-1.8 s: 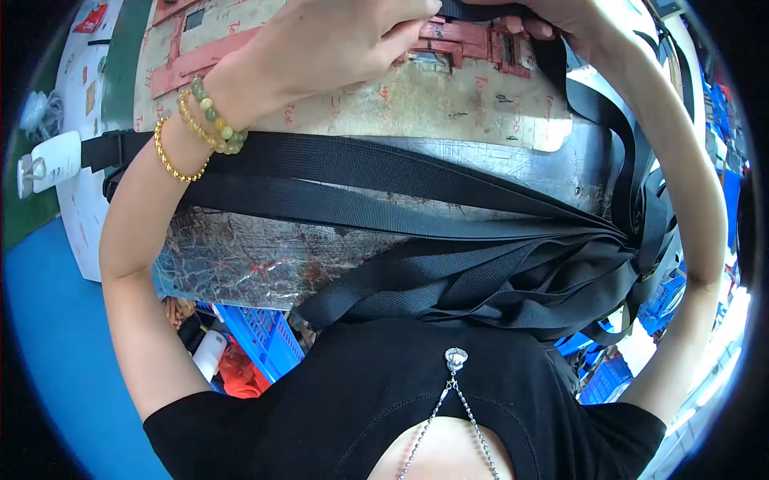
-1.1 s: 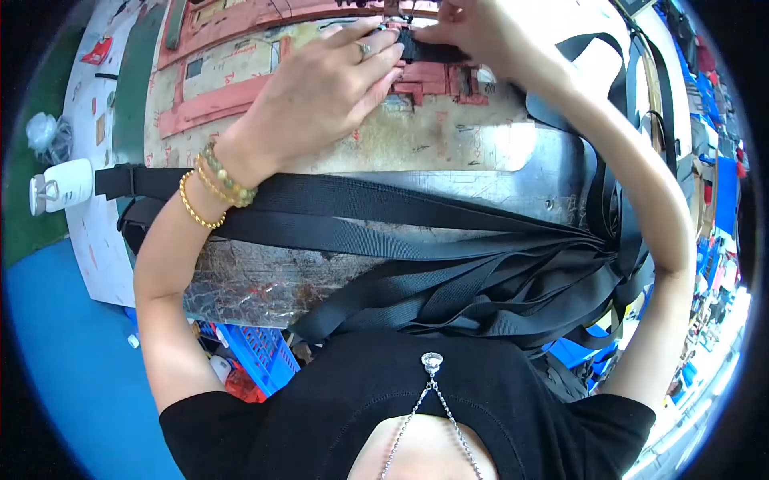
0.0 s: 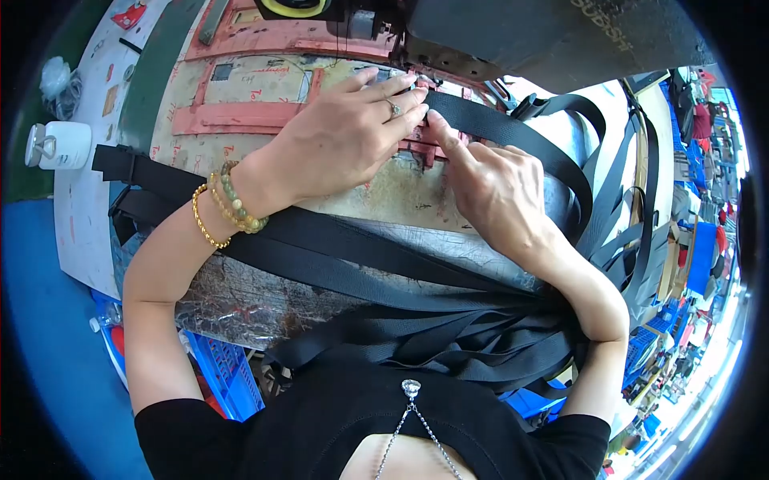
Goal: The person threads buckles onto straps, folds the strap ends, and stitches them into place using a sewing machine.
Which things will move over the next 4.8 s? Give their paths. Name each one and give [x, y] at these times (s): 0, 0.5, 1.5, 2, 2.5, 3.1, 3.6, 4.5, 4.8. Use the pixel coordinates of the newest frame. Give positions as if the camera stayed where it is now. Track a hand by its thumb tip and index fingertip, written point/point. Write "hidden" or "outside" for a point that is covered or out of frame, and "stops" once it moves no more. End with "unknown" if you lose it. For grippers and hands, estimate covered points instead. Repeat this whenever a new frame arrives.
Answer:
black webbing strap with buckle: [529, 142] [576, 177] [572, 165] [576, 167] [579, 163] [569, 155] [572, 160] [589, 220] [617, 216]
left hand: [383, 129]/[425, 108] [381, 123]/[421, 107] [383, 122]/[419, 107] [379, 123]/[419, 109] [397, 128]/[411, 106] [378, 116]/[394, 97] [389, 124]/[414, 106] [375, 239]/[394, 225] [357, 241]/[380, 230]
right hand: [450, 164]/[439, 117] [476, 126]/[466, 106] [470, 145]/[443, 112] [475, 149]/[444, 117] [477, 137]/[443, 102] [469, 124]/[436, 90] [468, 133]/[438, 107] [610, 125]/[614, 102] [662, 175]/[669, 179]

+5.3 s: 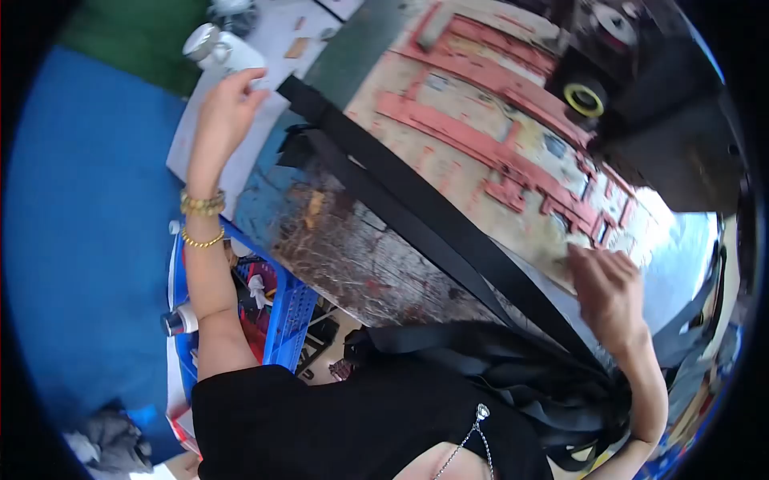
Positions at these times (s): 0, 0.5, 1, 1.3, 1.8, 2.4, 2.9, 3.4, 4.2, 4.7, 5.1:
black webbing strap with buckle: [445, 222] [477, 244] [537, 333] [558, 328] [552, 350] [541, 331] [547, 338] [543, 342] [582, 301] [655, 271] [656, 326]
left hand: [269, 94]/[266, 77] [398, 170]/[387, 166] [583, 311]/[633, 289] [581, 309]/[622, 283] [570, 322]/[597, 307] [569, 308]/[576, 293] [570, 312]/[582, 290] [567, 305]/[587, 279] [582, 244]/[604, 214] [581, 256]/[596, 240] [579, 246]/[593, 232]
right hand: [584, 265]/[578, 246] [518, 242]/[523, 197] [605, 314]/[627, 308] [591, 294]/[607, 309] [600, 298]/[612, 307] [604, 298]/[608, 293] [604, 295]/[600, 267] [596, 301]/[604, 299] [603, 331]/[593, 266] [596, 284]/[613, 239] [597, 249]/[593, 250]

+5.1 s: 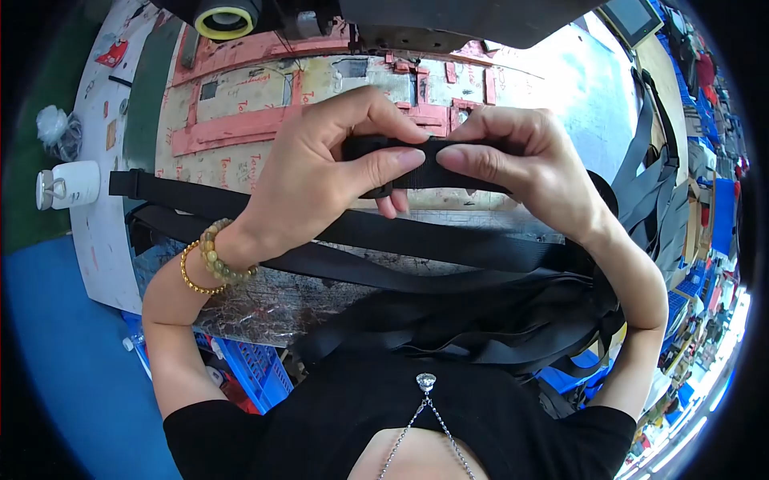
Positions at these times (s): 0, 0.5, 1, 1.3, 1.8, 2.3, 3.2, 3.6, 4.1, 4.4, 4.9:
black webbing strap with buckle: [601, 192] [505, 140] [523, 125] [537, 138] [587, 141] [582, 136] [576, 127] [578, 126] [586, 123] [585, 123] [581, 109]
left hand: [410, 169]/[422, 140] [381, 104]/[395, 92] [368, 106]/[394, 94] [365, 107]/[392, 94] [368, 113]/[403, 91] [380, 121]/[394, 96] [366, 121]/[394, 96] [364, 113]/[392, 94] [377, 105]/[384, 88] [384, 111]/[396, 88] [375, 94]/[381, 79]
right hand: [443, 157]/[442, 159] [423, 73]/[425, 91] [414, 75]/[431, 89] [410, 76]/[432, 83] [453, 93]/[446, 70] [451, 116]/[418, 91] [451, 124]/[422, 96] [456, 126]/[416, 92] [467, 111]/[429, 80] [468, 111]/[427, 86] [470, 95]/[430, 71]

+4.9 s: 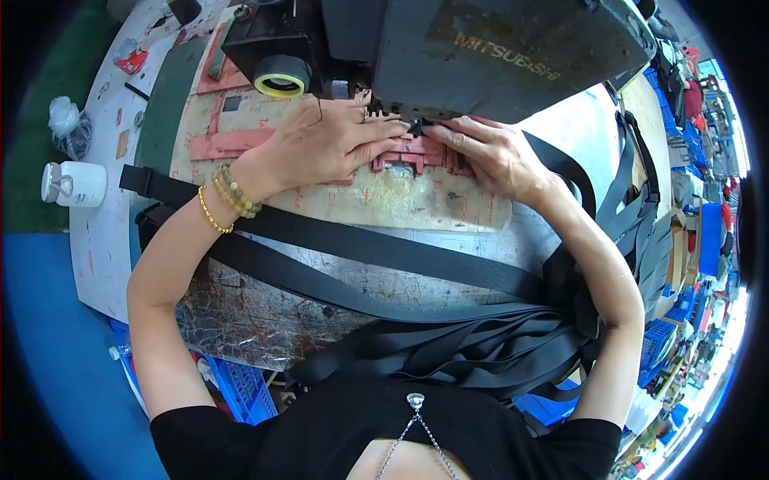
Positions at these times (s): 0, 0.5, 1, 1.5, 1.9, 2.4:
black webbing strap with buckle: [560, 161] [565, 170] [568, 179] [473, 159] [485, 180] hidden
left hand: [380, 145]/[387, 131] [406, 420]/[417, 440] [427, 432]/[441, 448] [410, 428]/[429, 440] [354, 271]/[375, 256] [323, 255]/[340, 236]
right hand: [463, 148]/[430, 126] [473, 155]/[429, 136] [469, 157]/[436, 147] [498, 172]/[480, 149] [508, 188]/[505, 173] [572, 169]/[581, 137]

